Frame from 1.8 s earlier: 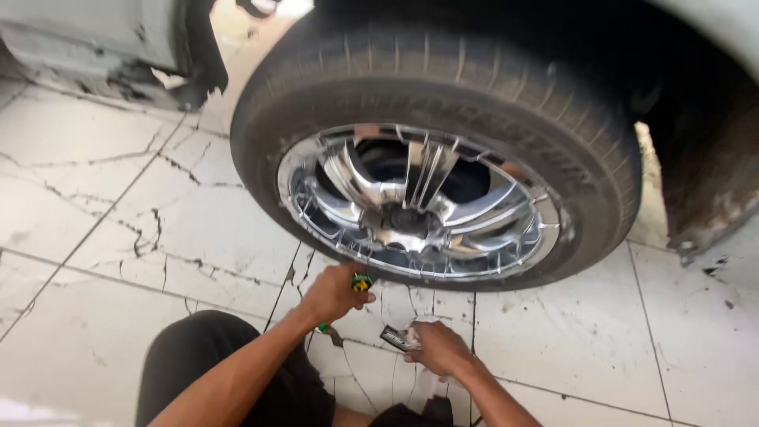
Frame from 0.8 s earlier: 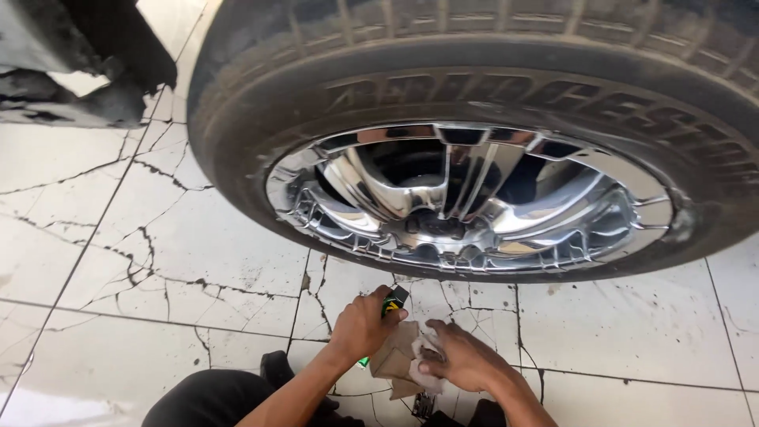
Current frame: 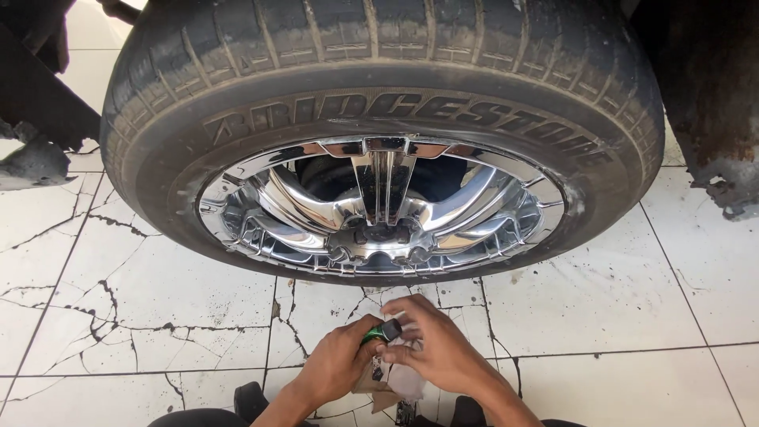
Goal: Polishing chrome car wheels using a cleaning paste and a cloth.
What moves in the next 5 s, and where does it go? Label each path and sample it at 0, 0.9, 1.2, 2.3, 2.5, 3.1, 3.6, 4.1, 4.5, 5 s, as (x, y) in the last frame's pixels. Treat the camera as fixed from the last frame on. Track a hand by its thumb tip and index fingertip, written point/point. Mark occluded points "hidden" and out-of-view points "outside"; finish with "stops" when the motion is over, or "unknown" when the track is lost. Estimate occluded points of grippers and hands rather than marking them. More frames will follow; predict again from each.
green polish tube: (374, 334) (367, 340) (369, 333) (379, 344) (375, 337) (372, 340) (377, 349) (384, 341) stops
black tube cap: (390, 330) (391, 337) (391, 329) (433, 357) (448, 394) hidden hidden hidden hidden hidden
left hand: (382, 343)/(379, 333) (381, 348)/(377, 341) (381, 344)/(376, 338) (382, 338)/(391, 322) (379, 334)/(378, 308) (377, 340)/(379, 337) (383, 346)/(381, 346) (387, 346)/(388, 335) stops
right hand: (383, 349)/(384, 318) (396, 347)/(386, 330) (379, 356)/(374, 312) (434, 360)/(432, 346) (407, 336)/(406, 329) (384, 358)/(394, 346) (396, 350)/(397, 333) (402, 344)/(403, 328) (408, 339)/(411, 329) (407, 340)/(408, 306)

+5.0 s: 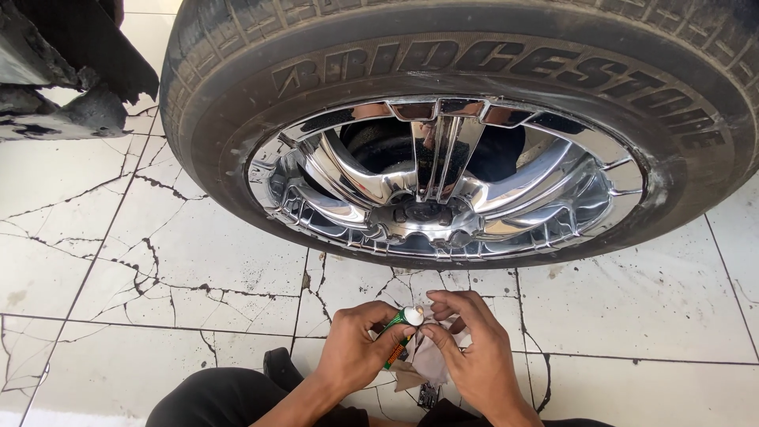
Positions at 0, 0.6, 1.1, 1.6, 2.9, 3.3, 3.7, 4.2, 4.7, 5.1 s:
green polish tube: (401, 326) (400, 329) (403, 324) (401, 331) (410, 308) (407, 317) (407, 323) stops
left hand: (410, 329)/(403, 326) (410, 335)/(404, 333) (406, 329)/(394, 328) (407, 338)/(399, 328) (413, 315)/(407, 305) (412, 324)/(402, 315) (409, 330)/(402, 319) (409, 333)/(403, 320) (403, 332)/(400, 314) (403, 332)/(397, 315)
right hand: (425, 327)/(430, 294) (421, 332)/(418, 300) (426, 337)/(420, 300) (489, 299)/(489, 276) (543, 240)/(585, 167) (552, 229)/(601, 154) (558, 223)/(594, 152) (565, 223)/(604, 159) (552, 227)/(596, 160) (535, 233)/(558, 177)

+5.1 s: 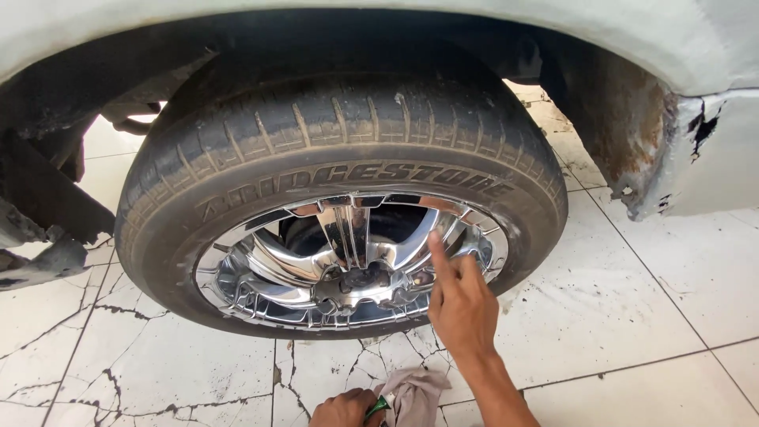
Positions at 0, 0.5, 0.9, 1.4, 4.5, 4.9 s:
right hand: (444, 280)/(435, 235) (441, 266)/(445, 215) (440, 266)/(442, 220) (447, 266)/(444, 223) (416, 283)/(431, 225) (424, 289)/(440, 222)

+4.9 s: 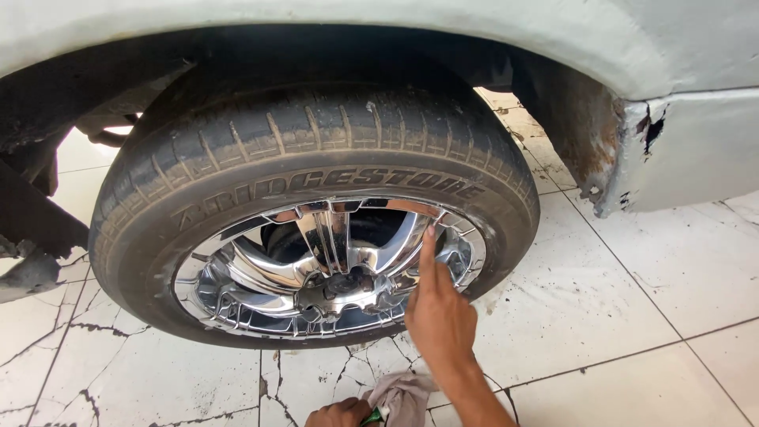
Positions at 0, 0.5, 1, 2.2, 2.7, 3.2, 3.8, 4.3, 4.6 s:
green polish tube: (372, 416) (360, 393) (357, 375) (353, 381) (358, 378) stops
left hand: (377, 424)/(366, 412) (363, 376)/(363, 371) (366, 374)/(364, 376) (361, 368)/(358, 366) (365, 377)/(362, 372) (365, 378)/(363, 372) (370, 378)/(367, 372) (374, 384)/(368, 380) (371, 375)/(367, 372)
right hand: (421, 294)/(438, 228) (409, 325)/(407, 286) (391, 376)/(369, 339) (427, 290)/(428, 263) (429, 268)/(447, 208) (428, 272)/(442, 209) (413, 295)/(435, 229) (419, 297)/(432, 238) (407, 303)/(426, 247)

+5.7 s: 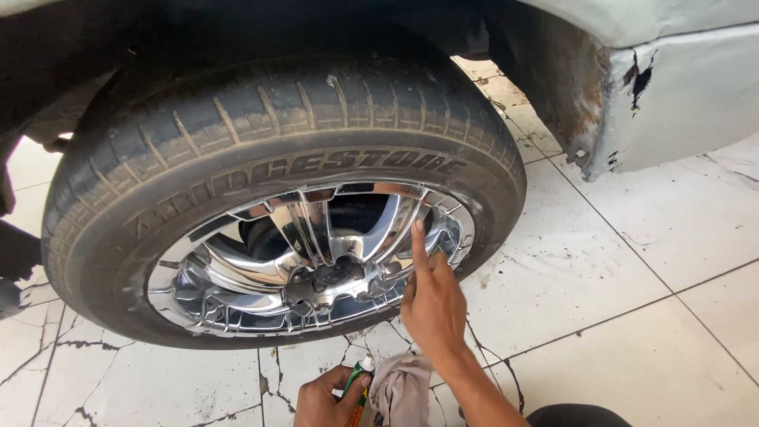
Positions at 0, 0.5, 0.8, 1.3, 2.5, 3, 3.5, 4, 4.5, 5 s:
green polish tube: (357, 382) (354, 390) (356, 386) (361, 385) (359, 392) (368, 394) (367, 400) (372, 396) (372, 395) (377, 391)
left hand: (365, 379)/(360, 374) (361, 387)/(357, 381) (363, 384)/(359, 379) (368, 385)/(364, 378) (369, 393)/(364, 388) (377, 399)/(372, 388) (378, 404)/(371, 397) (381, 403)/(376, 392) (383, 396)/(375, 389) (387, 395)/(381, 384)
right hand: (418, 283)/(424, 221) (426, 266)/(426, 203) (422, 269)/(427, 203) (411, 273)/(418, 206) (415, 271)/(412, 209) (413, 279)/(414, 216) (418, 271)/(414, 215) (405, 290)/(407, 226) (402, 288)/(408, 231) (426, 263)/(409, 198)

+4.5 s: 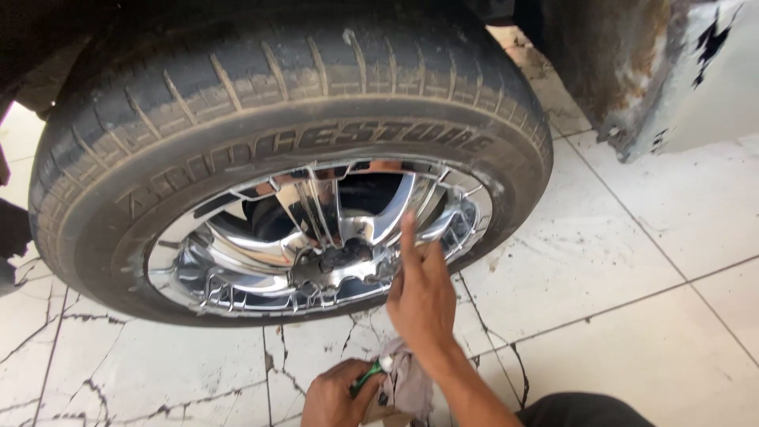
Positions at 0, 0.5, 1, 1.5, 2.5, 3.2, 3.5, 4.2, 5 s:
green polish tube: (370, 375) (375, 371) (376, 371) (374, 371) (372, 374) (375, 369) (377, 367) (374, 368) (394, 366)
left hand: (381, 377)/(372, 369) (385, 375)/(379, 364) (384, 376)/(377, 365) (382, 375)/(376, 364) (378, 382)/(372, 370) (382, 377)/(378, 363) (380, 373)/(377, 364) (382, 375)/(376, 362) (394, 371)/(389, 363)
right hand: (406, 271)/(418, 213) (433, 247)/(421, 177) (432, 240)/(415, 180) (447, 226)/(399, 172) (429, 208)/(382, 158) (444, 228)/(390, 168) (452, 252)/(398, 186) (421, 271)/(367, 215) (432, 280)/(383, 219)

